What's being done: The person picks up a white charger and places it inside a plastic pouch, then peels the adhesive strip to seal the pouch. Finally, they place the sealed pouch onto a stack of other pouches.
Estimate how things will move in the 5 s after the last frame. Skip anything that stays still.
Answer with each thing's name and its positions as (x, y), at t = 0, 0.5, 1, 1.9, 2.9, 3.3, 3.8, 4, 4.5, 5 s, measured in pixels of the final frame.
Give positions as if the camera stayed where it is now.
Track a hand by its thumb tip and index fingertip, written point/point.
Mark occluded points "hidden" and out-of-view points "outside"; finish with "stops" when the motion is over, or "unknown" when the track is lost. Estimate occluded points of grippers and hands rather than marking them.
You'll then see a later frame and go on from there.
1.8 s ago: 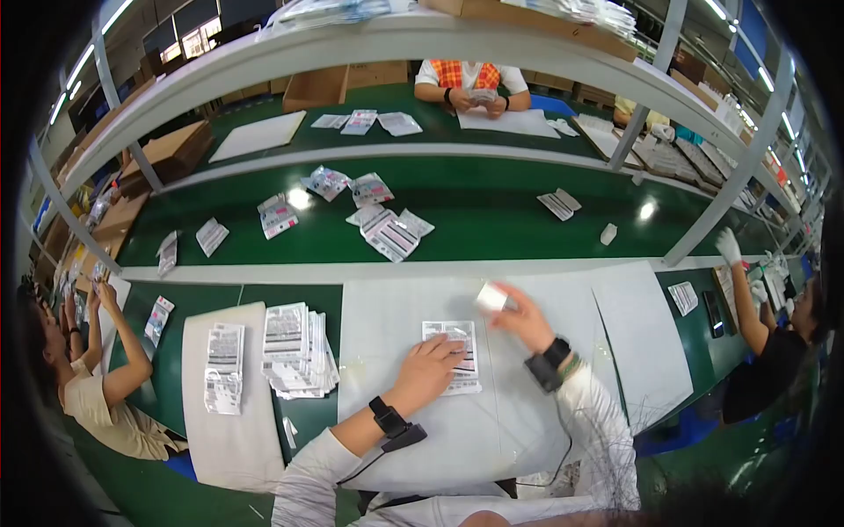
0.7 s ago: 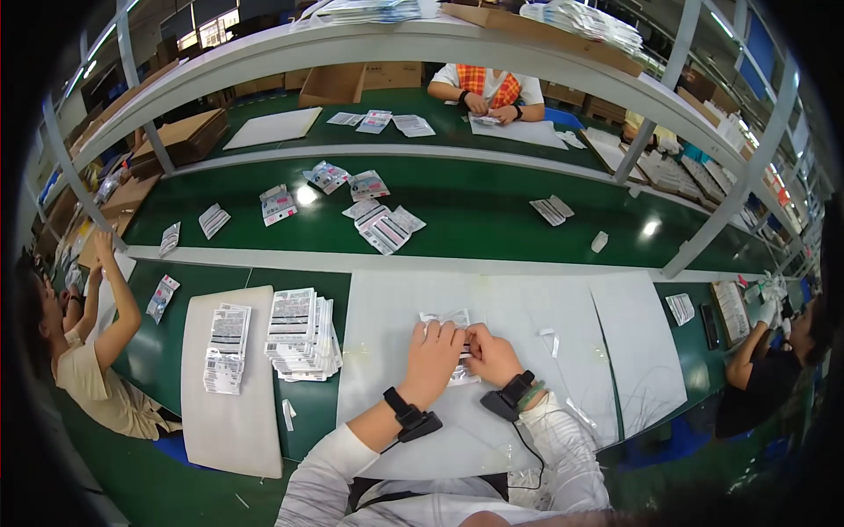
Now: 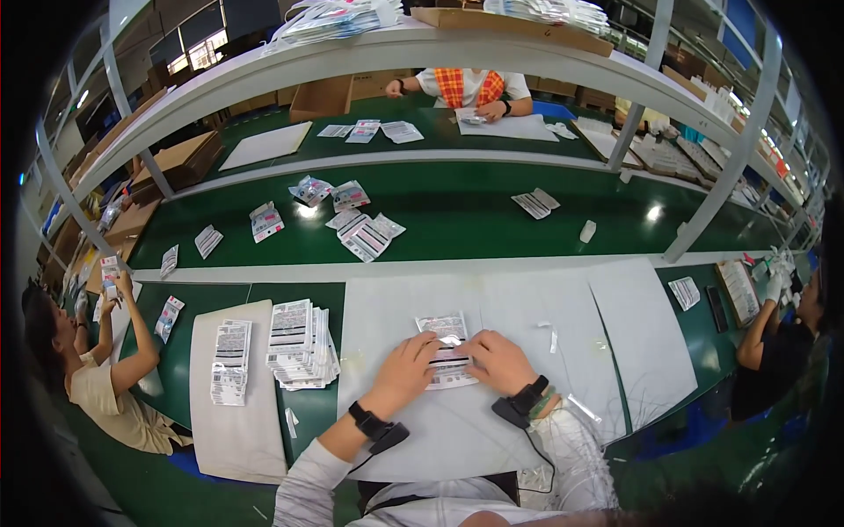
printed plastic pouch: (447, 350) (443, 348) (447, 349) (450, 341) (471, 339) (468, 340) (481, 344) (482, 341) (486, 338) (497, 322)
left hand: (432, 369)/(438, 348) (420, 390)/(432, 363) (419, 401)/(433, 372) (429, 403)/(437, 378) (446, 400)/(458, 372) (451, 400)/(463, 369) (452, 389)/(458, 359) (455, 377)/(458, 356) (447, 366)/(450, 356) (402, 359)/(406, 345)
right hand: (469, 367)/(463, 350) (474, 373)/(463, 355) (472, 367)/(464, 355) (442, 391)/(447, 383) (473, 382)/(477, 376) (659, 404)/(659, 395) (520, 347)/(492, 339) (509, 362)/(491, 340) (507, 362)/(498, 346) (505, 316)/(481, 292)

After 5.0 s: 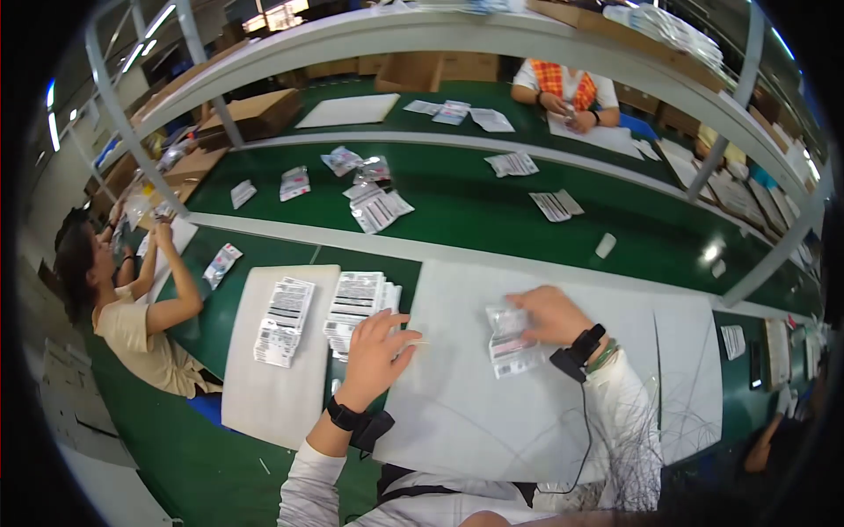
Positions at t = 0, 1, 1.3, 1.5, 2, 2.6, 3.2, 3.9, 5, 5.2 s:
printed plastic pouch: (512, 339) (527, 226) stops
white charger: (605, 245) (605, 245) (605, 245) (605, 245) (605, 245) (605, 245) (582, 244) (591, 370) hidden hidden
printed plastic pouch: hidden (518, 342) (523, 346) (523, 348) (523, 351) (522, 353) (533, 353) (548, 354) stops
left hand: (411, 352)/(418, 339) (511, 372)/(520, 354) (512, 367)/(519, 347) (514, 373)/(517, 355) (513, 371)/(517, 360) (487, 382)/(505, 374) (518, 359)/(535, 350) (546, 364)/(555, 357) (545, 345)/(551, 336) (535, 368)/(546, 354)
right hand: (529, 335)/(511, 303) (544, 341)/(548, 315) (537, 347)/(528, 331) (536, 346)/(524, 333) (531, 355)/(521, 334) (525, 396)/(519, 331) (567, 245)/(572, 223) (563, 399)/(559, 379) (558, 365)/(558, 352) (568, 374)/(569, 359)

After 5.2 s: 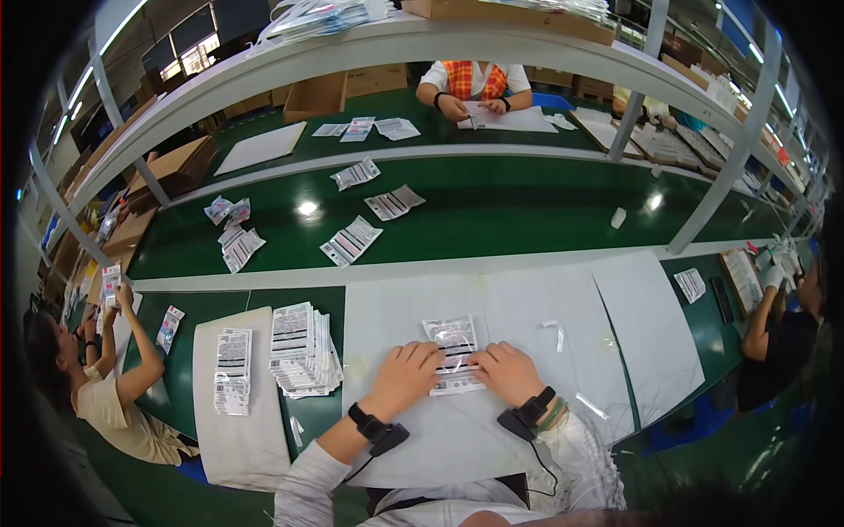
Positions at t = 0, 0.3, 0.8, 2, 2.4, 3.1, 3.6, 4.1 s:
printed plastic pouch: (454, 354) (453, 353) (457, 347) (482, 339) (487, 337) (499, 330) (511, 295) (501, 229)
left hand: (435, 374)/(442, 358) (421, 384)/(436, 362) (433, 407)/(447, 379) (451, 393)/(458, 357) (451, 387)/(457, 358) (453, 366)/(456, 355) (416, 370)/(421, 355) (353, 322)/(354, 309)
right hand: (478, 374)/(475, 359) (487, 376)/(474, 357) (472, 373)/(470, 363) (551, 363)/(524, 350) (530, 352)/(505, 341) (523, 352)/(515, 339) (498, 287)/(483, 251) (526, 315)/(524, 284)

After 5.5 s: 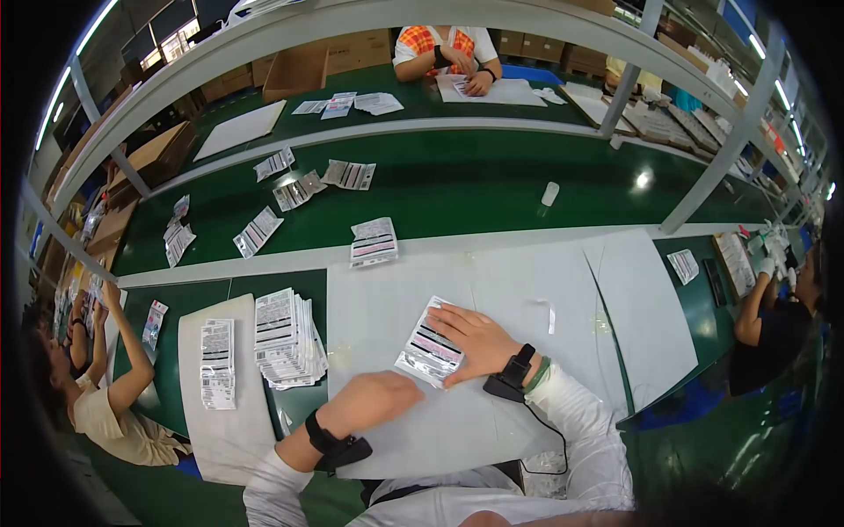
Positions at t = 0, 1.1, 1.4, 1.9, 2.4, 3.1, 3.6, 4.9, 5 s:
white charger: (550, 194) (522, 221) (472, 363) (455, 374) hidden hidden hidden hidden hidden
printed plastic pouch: (434, 343) (448, 354) (454, 348) (441, 351) (444, 349) (452, 355) stops
left hand: (407, 405)/(422, 399) (439, 367)/(452, 348) (440, 365)/(453, 349) (451, 365)/(460, 353) (444, 346)/(449, 337) (419, 375)/(432, 359) (413, 388)/(433, 373) (412, 397)/(433, 374) (413, 397)/(434, 373)
right hand: (447, 384)/(431, 319) (526, 235)/(527, 209) (493, 369)/(479, 347) (467, 383)/(463, 363) (467, 359)/(468, 343) (479, 369)/(463, 353) (484, 368)/(470, 354) (506, 371)/(480, 362) (492, 360)/(460, 350)

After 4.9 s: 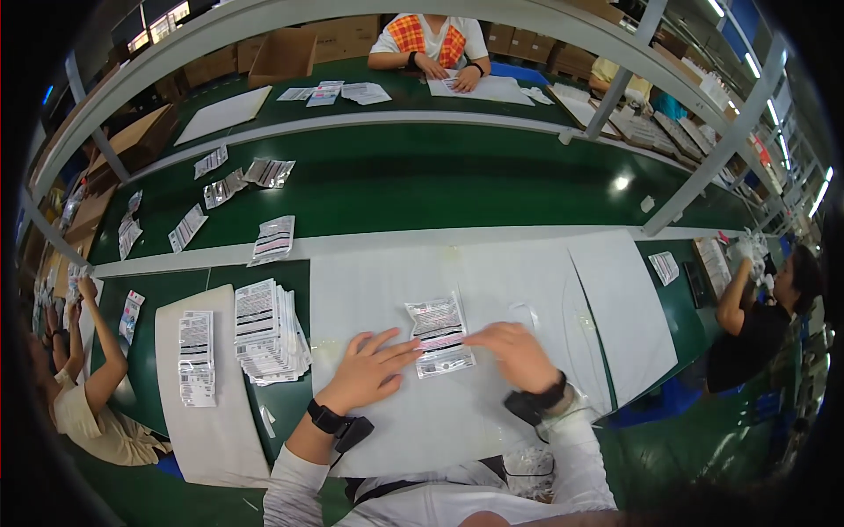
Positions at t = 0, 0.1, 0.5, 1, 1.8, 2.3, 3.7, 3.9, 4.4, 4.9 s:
printed plastic pouch: (439, 335) (443, 337) (443, 337) (374, 224) stops
printed plastic pouch: hidden hidden hidden hidden (253, 319) (431, 321) (431, 325) stops
left hand: (396, 379)/(419, 355) (398, 379)/(421, 353) (416, 372)/(421, 346) (404, 356)/(406, 347) (269, 342)/(269, 330) (438, 355)/(443, 343) (418, 343)/(429, 331) (421, 340)/(429, 328) (410, 337)/(435, 322) (410, 334)/(435, 320)
right hand: (495, 352)/(470, 343) (480, 340)/(447, 330) (470, 354)/(459, 326) (487, 340)/(486, 320) (468, 315)/(461, 296) (462, 329)/(458, 301) (439, 361)/(422, 297) (455, 331)/(453, 277) (488, 306)/(491, 274) (490, 315)/(492, 291)

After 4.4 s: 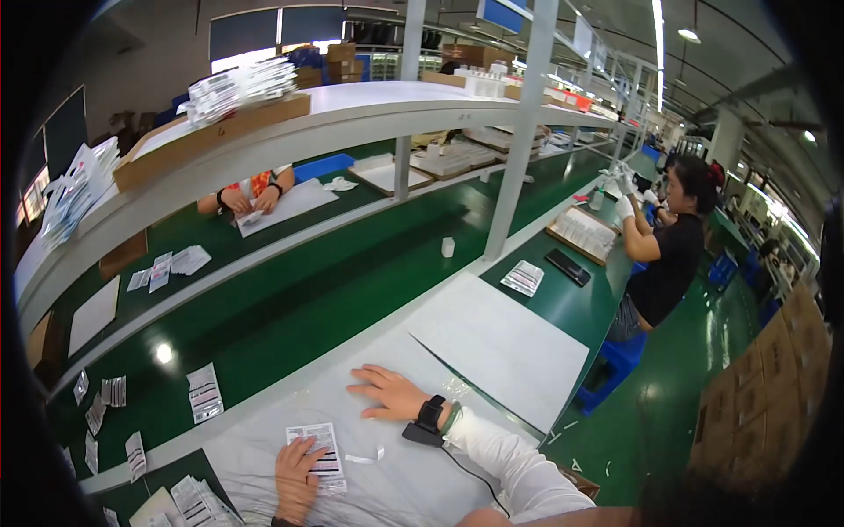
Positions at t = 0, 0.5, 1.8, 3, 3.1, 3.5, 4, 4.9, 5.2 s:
right hand: (364, 413)/(351, 385) (371, 420)/(360, 399) (547, 439)/(535, 445) (577, 465)/(571, 467) (533, 483)/(539, 480) (506, 500)/(522, 490) (531, 470)/(530, 455) (566, 492)/(576, 485) (527, 504)/(535, 502)

